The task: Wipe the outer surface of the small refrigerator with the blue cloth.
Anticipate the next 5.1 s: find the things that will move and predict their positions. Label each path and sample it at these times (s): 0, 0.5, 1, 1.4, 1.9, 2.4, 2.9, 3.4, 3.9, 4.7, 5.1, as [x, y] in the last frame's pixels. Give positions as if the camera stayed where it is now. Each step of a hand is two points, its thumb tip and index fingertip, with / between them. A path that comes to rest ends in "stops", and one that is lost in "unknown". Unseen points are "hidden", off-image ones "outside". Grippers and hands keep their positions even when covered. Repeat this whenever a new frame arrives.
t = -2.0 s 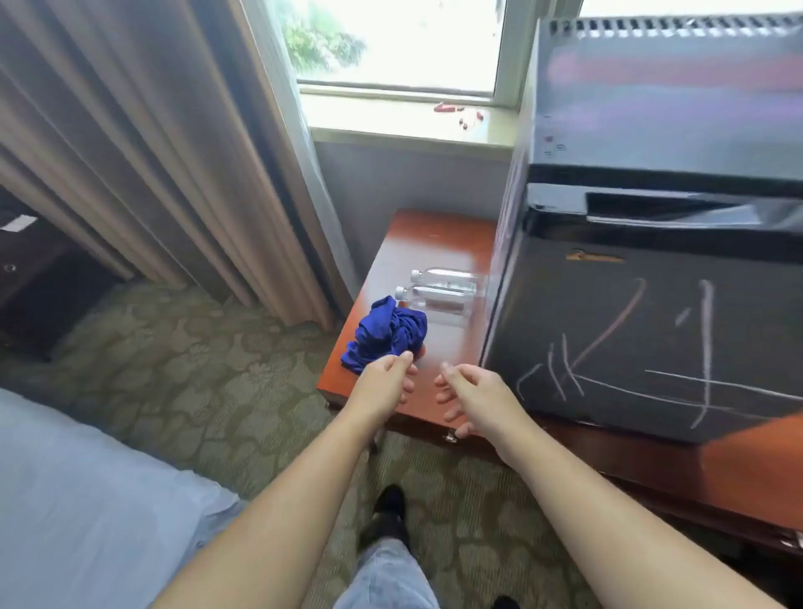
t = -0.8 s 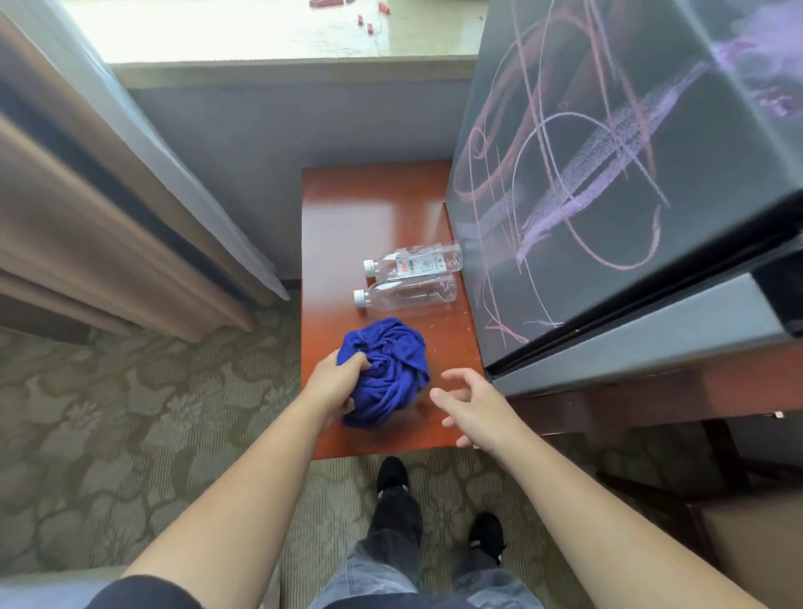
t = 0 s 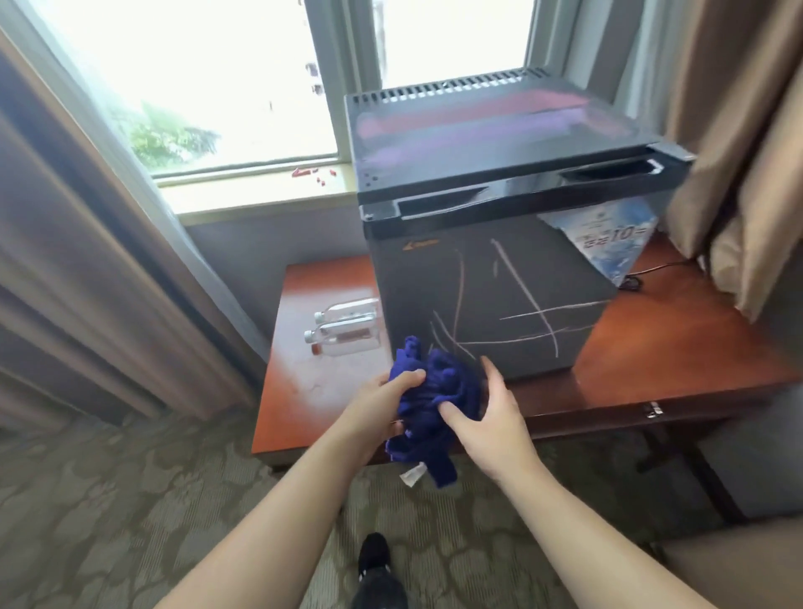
blue cloth: [433, 399] [510, 300] [473, 311] [549, 309] [591, 274] [422, 293] [452, 314] [589, 323] [581, 338] [444, 348] [588, 321]
left hand: [425, 377]/[427, 381] [469, 291]/[489, 290] [459, 293]/[464, 278] [539, 292]/[533, 280] [566, 275]/[555, 265] [411, 275]/[411, 266] [444, 302]/[441, 292] [578, 312]/[577, 308] [568, 331]/[558, 327] [436, 332]/[426, 326] [580, 313]/[576, 313]
right hand: [438, 404]/[474, 356] [493, 299]/[535, 271] [487, 282]/[505, 274] [546, 293]/[564, 286] [579, 266]/[601, 261] [422, 260]/[442, 263] [456, 292]/[473, 296] [587, 309]/[602, 308] [575, 329]/[587, 330] [450, 328]/[464, 340] [595, 306]/[607, 311]

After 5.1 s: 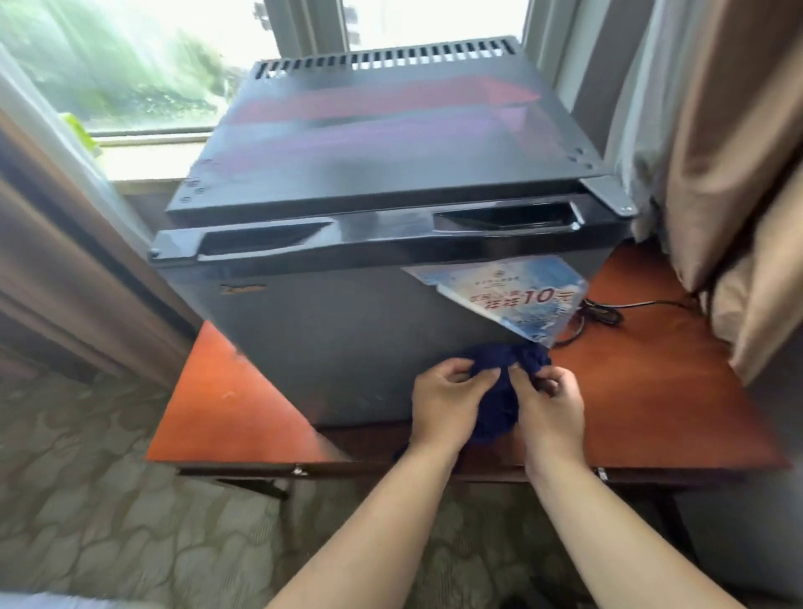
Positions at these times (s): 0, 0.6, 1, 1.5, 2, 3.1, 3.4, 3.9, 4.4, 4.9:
blue cloth: [497, 392] [424, 416] [278, 431] [398, 427] [540, 421] [439, 432] [521, 432] [387, 444] [320, 446] [527, 430]
left hand: [498, 374]/[489, 375] [407, 399]/[401, 393] [265, 403]/[265, 398] [386, 411]/[376, 409] [526, 399]/[526, 395] [426, 418]/[416, 412] [506, 412]/[500, 409] [370, 429]/[367, 423] [315, 424]/[319, 424] [507, 397]/[504, 393]
right hand: [518, 367]/[533, 375] [426, 389]/[438, 395] [286, 403]/[306, 413] [404, 402]/[419, 407] [542, 379]/[555, 377] [448, 412]/[460, 413] [525, 402]/[535, 401] [394, 419]/[409, 427] [342, 421]/[351, 427] [534, 389]/[540, 392]

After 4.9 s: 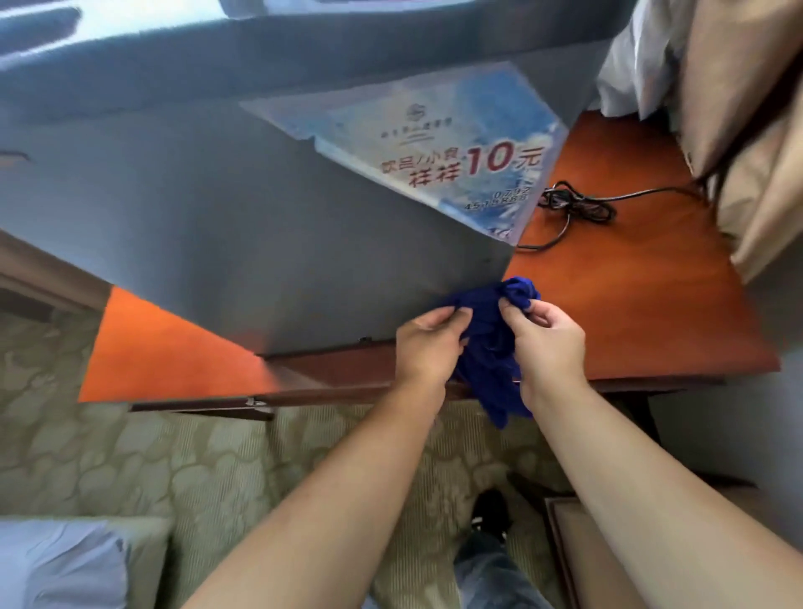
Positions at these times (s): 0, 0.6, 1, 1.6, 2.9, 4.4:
blue cloth: [491, 349] [336, 236] outside outside outside outside
left hand: [469, 313]/[466, 309] [262, 157]/[265, 153] unknown
right hand: [501, 302]/[508, 305] [385, 137]/[418, 144] unknown

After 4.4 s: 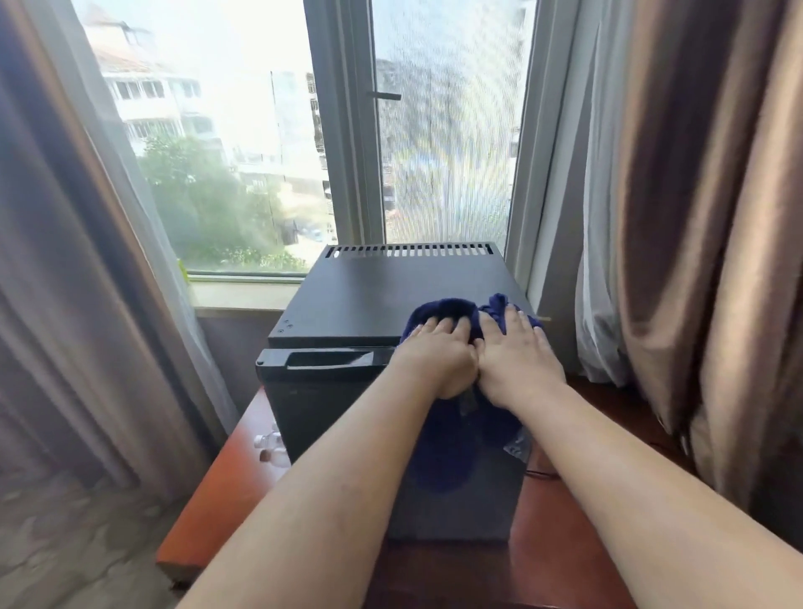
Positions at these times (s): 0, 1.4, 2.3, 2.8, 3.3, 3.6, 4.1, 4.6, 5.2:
blue cloth: [459, 320] [442, 320] [404, 401] [368, 322] [371, 297] [361, 321] [367, 373] [333, 341] [344, 300]
left hand: [472, 341]/[463, 315] [450, 267]/[448, 254] [397, 340]/[388, 312] [376, 268]/[372, 253] [380, 249]/[378, 238] [375, 267]/[373, 252] [373, 317]/[367, 292] [339, 283]/[335, 266] [356, 250]/[354, 239]
right hand: [477, 336]/[484, 306] [458, 263]/[466, 250] [405, 333]/[413, 306] [382, 264]/[391, 249] [385, 244]/[393, 234] [383, 261]/[390, 250] [379, 308]/[388, 290] [341, 280]/[350, 265] [358, 247]/[365, 238]

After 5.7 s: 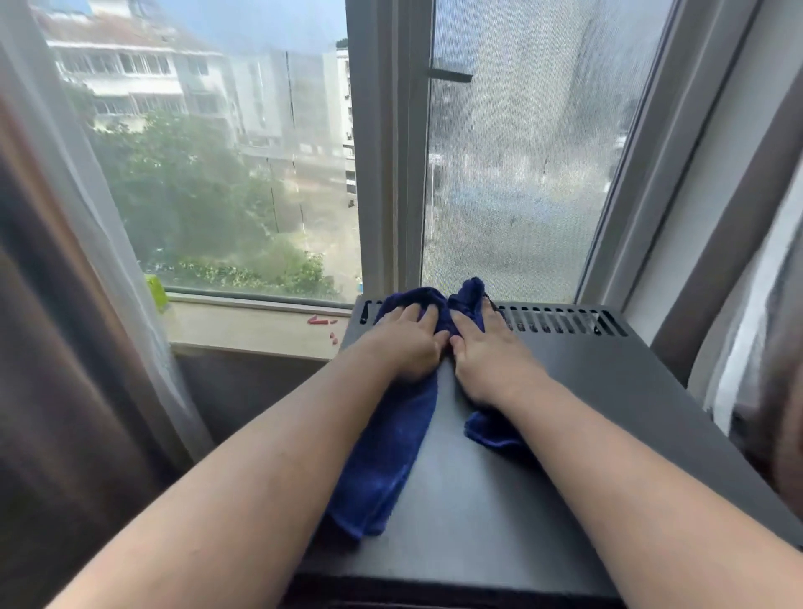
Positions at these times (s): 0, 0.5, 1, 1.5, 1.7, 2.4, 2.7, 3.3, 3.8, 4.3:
blue cloth: [412, 399] [592, 434] [583, 493] [312, 496] [329, 499] [640, 424] [604, 366] [607, 374] [686, 506] [741, 521]
left hand: [447, 333]/[433, 303] [622, 409]/[582, 360] [592, 536]/[560, 499] [283, 458]/[317, 410] [323, 455]/[354, 394] [644, 375]/[636, 363] [605, 325]/[594, 311] [604, 350]/[612, 337] [692, 504]/[704, 453] [751, 504]/[758, 453]
right hand: [457, 335]/[457, 305] [632, 409]/[614, 366] [609, 461]/[603, 390] [326, 469]/[330, 396] [341, 455]/[339, 390] [649, 370]/[626, 333] [606, 320]/[583, 303] [622, 344]/[593, 317] [713, 474]/[674, 413] [786, 475]/[743, 421]

